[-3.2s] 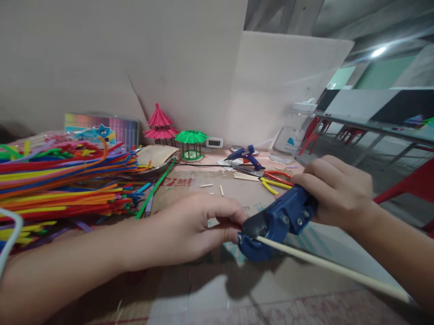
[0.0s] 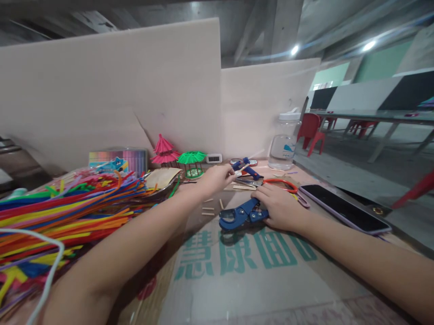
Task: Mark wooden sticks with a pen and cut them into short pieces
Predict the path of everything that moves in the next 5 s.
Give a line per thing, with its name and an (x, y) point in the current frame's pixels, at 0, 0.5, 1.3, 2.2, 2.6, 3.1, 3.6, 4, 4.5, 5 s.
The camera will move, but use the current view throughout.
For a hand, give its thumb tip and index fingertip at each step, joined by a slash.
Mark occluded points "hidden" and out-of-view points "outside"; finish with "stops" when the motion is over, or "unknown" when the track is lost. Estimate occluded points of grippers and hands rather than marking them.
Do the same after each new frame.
blue pipe cutter: (244, 214) (247, 220) (253, 209) (259, 224) (260, 229) (263, 231) (270, 237) (272, 240) (268, 237) (256, 218)
short wooden stick: (240, 170) (209, 196) (225, 203) (248, 238) (252, 248) (254, 261) (259, 280) (262, 289) (260, 259) (239, 214)
left hand: (239, 180)/(236, 176) (215, 205)/(211, 206) (216, 213)/(220, 223) (223, 237)/(225, 248) (224, 242)/(227, 253) (220, 246)/(235, 251) (220, 254)/(238, 257) (221, 255)/(237, 262) (223, 252)/(223, 269) (230, 226)/(228, 242)
right hand: (264, 212)/(253, 203) (262, 213)/(250, 203) (265, 208)/(255, 194) (261, 213)/(260, 202) (262, 206)/(262, 201) (264, 201)/(267, 198) (273, 207)/(276, 200) (271, 210)/(277, 200) (272, 203)/(277, 206) (267, 211)/(269, 213)

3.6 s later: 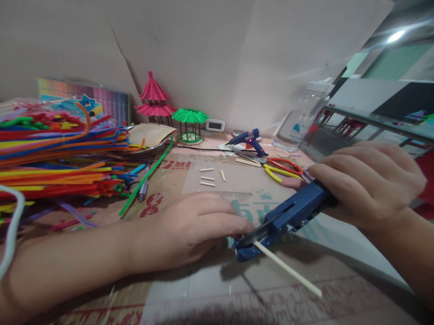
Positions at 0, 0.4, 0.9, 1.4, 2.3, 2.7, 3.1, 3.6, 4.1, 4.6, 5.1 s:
blue pipe cutter: (288, 217) (290, 219) (280, 215) (259, 193) (275, 206) (283, 200) (253, 182) (248, 181) (256, 179) (273, 168) (250, 181)
short wooden stick: (283, 265) (287, 277) (285, 241) (256, 187) (283, 230) (290, 222) (249, 164) (241, 162) (251, 155) (257, 161) (265, 165)
left hand: (229, 230)/(252, 236) (230, 232)/(251, 242) (234, 228)/(233, 248) (247, 200)/(235, 217) (242, 220)/(240, 236) (245, 218)/(243, 237) (245, 188)/(228, 199) (238, 183)/(223, 192) (238, 169)/(224, 184) (232, 179)/(224, 201) (235, 182)/(226, 204)
right hand: (300, 184)/(304, 177) (294, 187)/(308, 177) (292, 180)/(297, 184) (272, 189)/(274, 190) (288, 178)/(283, 173) (300, 168)/(301, 169) (261, 187)/(269, 189) (249, 188)/(260, 192) (260, 191)/(247, 170) (273, 178)/(260, 154) (247, 192)/(255, 171)

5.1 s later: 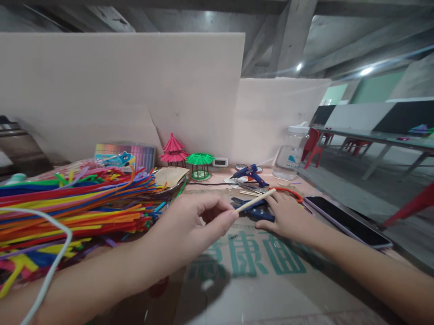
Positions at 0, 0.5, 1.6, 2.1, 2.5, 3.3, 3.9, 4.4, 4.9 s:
blue pipe cutter: (256, 210) (257, 213) (245, 205) stops
short wooden stick: (254, 201) (254, 205) (245, 222) (252, 211) (249, 204) (244, 213) (245, 221) (246, 231) (237, 216)
left hand: (236, 214)/(232, 230) (232, 215)/(229, 228) (235, 226)/(227, 230) (238, 235)/(232, 244) outside (234, 217)/(231, 220) (237, 222)/(235, 228) (241, 232)/(236, 246) (247, 230)/(252, 229)
right hand: (256, 222)/(261, 201) (257, 212)/(254, 198) (251, 229)/(245, 226) (255, 206)/(250, 217) (250, 207)/(237, 215) (255, 203)/(249, 212) (247, 221)/(246, 221) (245, 230)/(248, 234) (246, 223)/(240, 236)

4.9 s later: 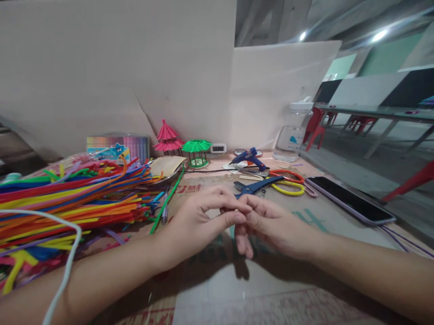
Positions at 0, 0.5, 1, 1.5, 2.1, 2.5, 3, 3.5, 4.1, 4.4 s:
blue pipe cutter: (252, 188) (254, 194) (255, 196) (255, 164) (236, 179) (250, 199) (256, 195) (251, 196) (251, 198) (255, 205)
short wooden stick: (234, 201) (225, 188) (225, 187) (220, 179) (225, 190) (235, 214) (214, 177) hidden hidden hidden
left hand: (244, 215)/(249, 214) (232, 194)/(236, 188) (230, 192)/(234, 195) (226, 185)/(229, 191) (229, 189)/(234, 197) (247, 217)/(249, 233) (228, 188)/(232, 201) (225, 200)/(235, 203) (220, 196)/(233, 200) (218, 206)/(226, 213)
right hand: (242, 209)/(238, 221) (277, 210)/(267, 180) (273, 205)/(259, 188) (263, 184)/(261, 168) (251, 204)/(245, 196) (272, 258)/(226, 225) (256, 241)/(232, 220) (264, 205)/(251, 172) (259, 206)/(251, 180) (271, 201)/(269, 194)

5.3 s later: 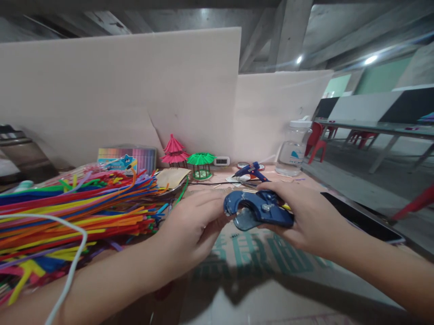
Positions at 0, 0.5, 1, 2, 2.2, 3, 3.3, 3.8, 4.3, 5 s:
blue pipe cutter: (258, 209) (260, 215) (262, 187) (254, 201) (254, 203) (251, 217) (251, 218) (251, 215) (253, 206) (251, 215)
short wooden stick: hidden hidden (230, 195) (234, 209) (235, 211) hidden hidden hidden (235, 213) hidden
left hand: (229, 212)/(246, 212) (223, 218)/(241, 223) (239, 207)/(242, 183) (234, 215)/(234, 224) (233, 215)/(236, 219) (228, 219)/(230, 228) (228, 221)/(231, 232) (231, 222)/(234, 234) (234, 217)/(234, 230) (229, 220)/(234, 228)
right hand: (258, 220)/(257, 191) (265, 218)/(265, 203) (260, 198)/(260, 183) (255, 212)/(258, 192) (254, 213)/(256, 191) (253, 225)/(255, 207) (253, 223)/(259, 210) (260, 217)/(267, 213) (253, 218)/(258, 204) (256, 222)/(259, 211)

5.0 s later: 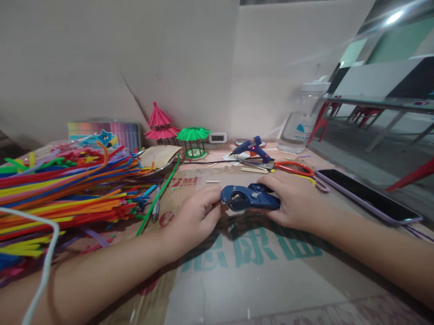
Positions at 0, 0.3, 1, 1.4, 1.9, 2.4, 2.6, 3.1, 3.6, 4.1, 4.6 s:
blue pipe cutter: (251, 197) (251, 197) (253, 192) (242, 179) (238, 187) stops
short wooden stick: hidden hidden hidden (232, 195) (229, 190) (228, 189) (228, 190) (220, 188) (223, 190) (226, 192) (229, 194)
scissors with yellow and orange handles: (282, 167) (282, 167) (282, 167) (282, 167) (282, 167) (284, 172) (284, 157) (269, 201) (267, 209) (268, 209) (272, 201)
left hand: (224, 203)/(229, 212) (223, 202)/(227, 214) (226, 198)/(229, 210) (228, 198)/(233, 207) (226, 194)/(231, 202) (226, 192)/(229, 203) (226, 193)/(229, 205) (220, 192)/(229, 196) (220, 202)/(233, 200) (219, 204)/(229, 211) (226, 199)/(233, 208)
right hand: (255, 203)/(259, 191) (256, 203)/(260, 191) (257, 197)/(264, 188) (239, 193)/(255, 186) (280, 159)/(278, 158) (288, 176)/(276, 164) (293, 170)/(280, 151) (257, 216)/(261, 192) (254, 222)/(255, 197) (252, 225)/(251, 197) (254, 213)/(258, 194)

